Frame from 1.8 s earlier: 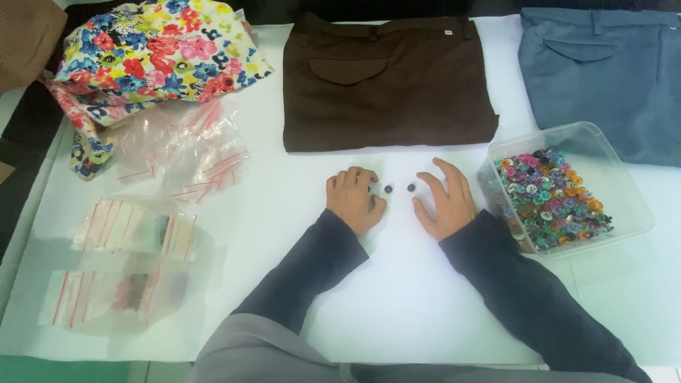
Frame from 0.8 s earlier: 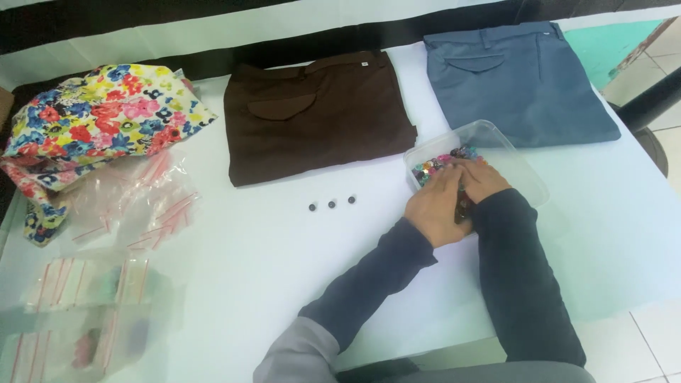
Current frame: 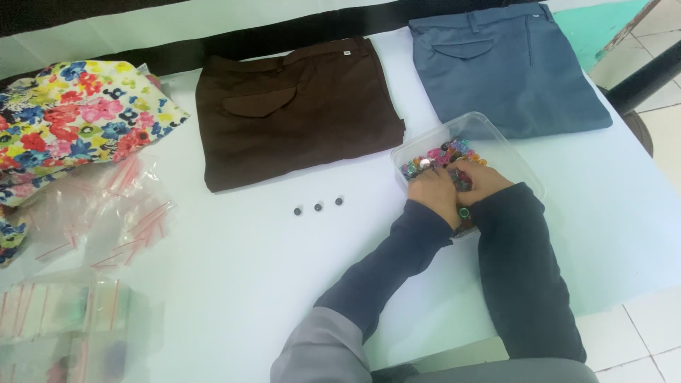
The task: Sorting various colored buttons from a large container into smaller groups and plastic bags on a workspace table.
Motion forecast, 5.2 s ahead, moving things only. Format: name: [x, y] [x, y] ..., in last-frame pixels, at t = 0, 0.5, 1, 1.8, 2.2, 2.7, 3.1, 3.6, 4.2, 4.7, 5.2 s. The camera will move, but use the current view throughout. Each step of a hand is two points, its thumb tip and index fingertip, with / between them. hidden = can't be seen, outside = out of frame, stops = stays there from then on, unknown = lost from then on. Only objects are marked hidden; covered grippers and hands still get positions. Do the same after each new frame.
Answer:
left hand: [447, 204]/[440, 183] [447, 200]/[445, 178] [445, 192]/[442, 153] [454, 211]/[442, 182] [462, 189]/[447, 171] [461, 195]/[450, 172] [460, 193]/[455, 149] [463, 187]/[455, 161] [468, 181]/[460, 171] [466, 181]/[458, 164] [480, 188]/[463, 180]
right hand: [446, 200]/[444, 170] [452, 189]/[451, 160] [453, 167]/[451, 149] [446, 195]/[443, 169] [448, 171]/[458, 150] [456, 162]/[463, 151] [459, 152]/[460, 152] [487, 132]/[460, 150] [467, 155]/[453, 146] [478, 145]/[464, 139] [478, 147]/[465, 137]

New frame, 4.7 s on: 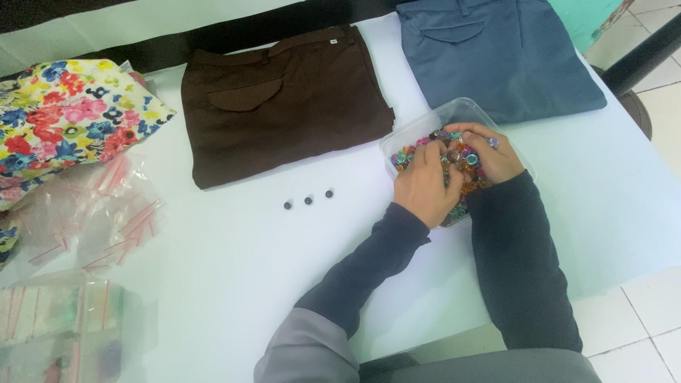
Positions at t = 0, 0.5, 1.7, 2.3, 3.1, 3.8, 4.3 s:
small dark button: hidden hidden [457, 151] [406, 160] [278, 210] stops
left hand: [452, 170]/[443, 154] [467, 177]/[449, 169] [455, 158]/[449, 155] [402, 166]/[402, 157] [275, 213]/[279, 208] [281, 216]/[281, 207] [284, 222]/[277, 203]
right hand: [464, 133]/[450, 127] [464, 134]/[452, 125] [461, 133]/[454, 119] [409, 165]/[407, 159] [329, 211]/[329, 189] [338, 203]/[333, 195] [333, 206]/[333, 187]

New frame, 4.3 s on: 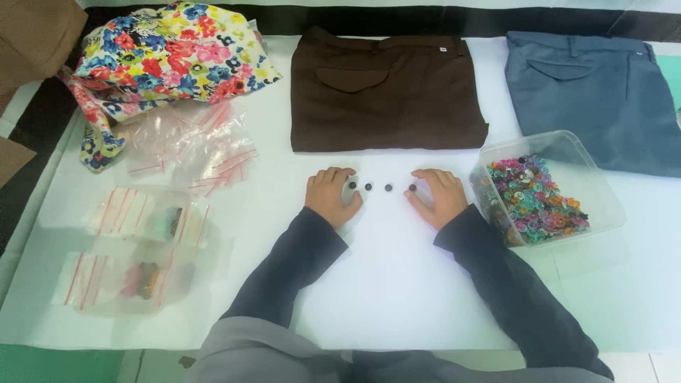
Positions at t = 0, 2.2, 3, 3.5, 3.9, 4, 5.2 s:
left hand: [357, 194]/[353, 176] [503, 206]/[501, 164] [511, 194]/[505, 182] [529, 189]/[518, 175] [515, 180]/[523, 159] [514, 178]/[530, 143] [528, 198]/[518, 175]
right hand: [407, 192]/[412, 175] [527, 169]/[521, 153] [522, 185]/[525, 166] [542, 159]/[541, 161] [556, 159]/[545, 150] [557, 163]/[549, 149] [538, 196]/[538, 185]

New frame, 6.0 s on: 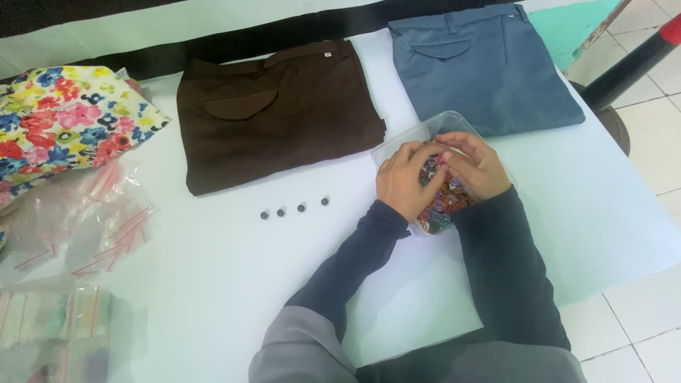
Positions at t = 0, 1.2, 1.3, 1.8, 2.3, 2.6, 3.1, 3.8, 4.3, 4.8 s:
small dark button: [443, 151] [432, 150] [428, 158] [350, 232] [344, 200] [342, 195] [342, 194] [343, 193] [339, 199] [338, 200]
left hand: [442, 168]/[440, 151] [428, 158]/[429, 150] [424, 167]/[425, 161] [355, 233]/[349, 226] [301, 214]/[291, 202] [305, 214]/[297, 207] [305, 214]/[296, 207] [302, 213]/[297, 209] [304, 216]/[297, 208] [328, 228]/[317, 201]
right hand: [443, 153]/[443, 136] [432, 154]/[432, 149] [432, 159]/[428, 156] [352, 233]/[349, 231] [344, 202]/[344, 198] [341, 200]/[340, 194] [331, 207]/[330, 195] [338, 200]/[338, 191] [335, 205]/[331, 197] [334, 209]/[331, 194]

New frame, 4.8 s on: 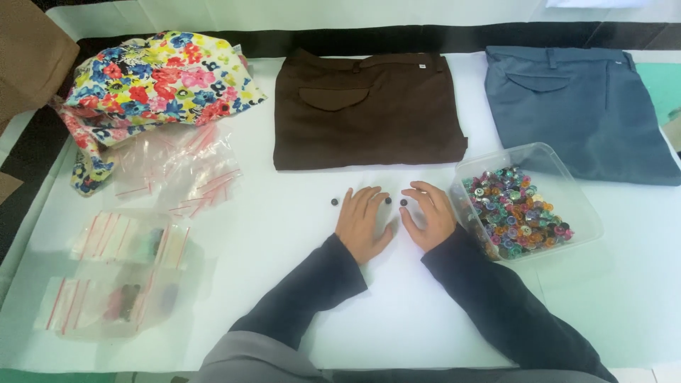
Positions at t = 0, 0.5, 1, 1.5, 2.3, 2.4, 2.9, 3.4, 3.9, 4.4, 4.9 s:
left hand: [391, 225]/[387, 197] [475, 256]/[480, 227] [501, 230]/[505, 197] [497, 241]/[488, 185] [500, 225]/[491, 209] [498, 223]/[491, 209] [510, 211]/[509, 196] [519, 209]/[509, 202] [513, 207]/[514, 175] [535, 237]/[499, 186] [503, 227]/[487, 205]
right hand: [401, 208]/[403, 193] [523, 180]/[533, 166] [505, 189]/[506, 181] [506, 221]/[504, 183] [500, 211]/[503, 188] [502, 207]/[505, 187] [520, 189]/[527, 180] [538, 173]/[536, 168] [541, 181]/[530, 165] [550, 167]/[539, 164] [523, 176]/[517, 183]

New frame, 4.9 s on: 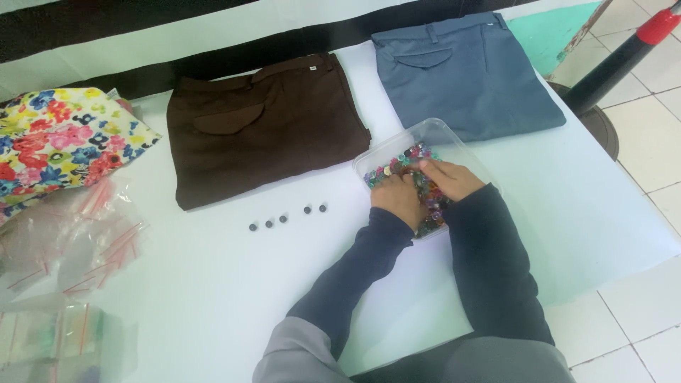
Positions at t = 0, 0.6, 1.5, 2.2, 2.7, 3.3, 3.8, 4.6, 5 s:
small dark button: hidden hidden hidden hidden hidden hidden [425, 160] [412, 160] [404, 157]
left hand: [422, 206]/[404, 189] [418, 189]/[409, 183] [411, 195]/[414, 173] [412, 188]/[411, 171] [425, 195]/[407, 186] [416, 190]/[405, 178] [419, 179]/[419, 150] [410, 168]/[413, 152] [404, 165]/[402, 162]
right hand: [413, 159]/[417, 163] [430, 153]/[431, 176] [434, 155]/[425, 152] [444, 148]/[442, 157] [418, 173]/[419, 169] [421, 180]/[414, 173] [426, 165]/[416, 168] [412, 162]/[399, 152] [404, 161]/[402, 153]

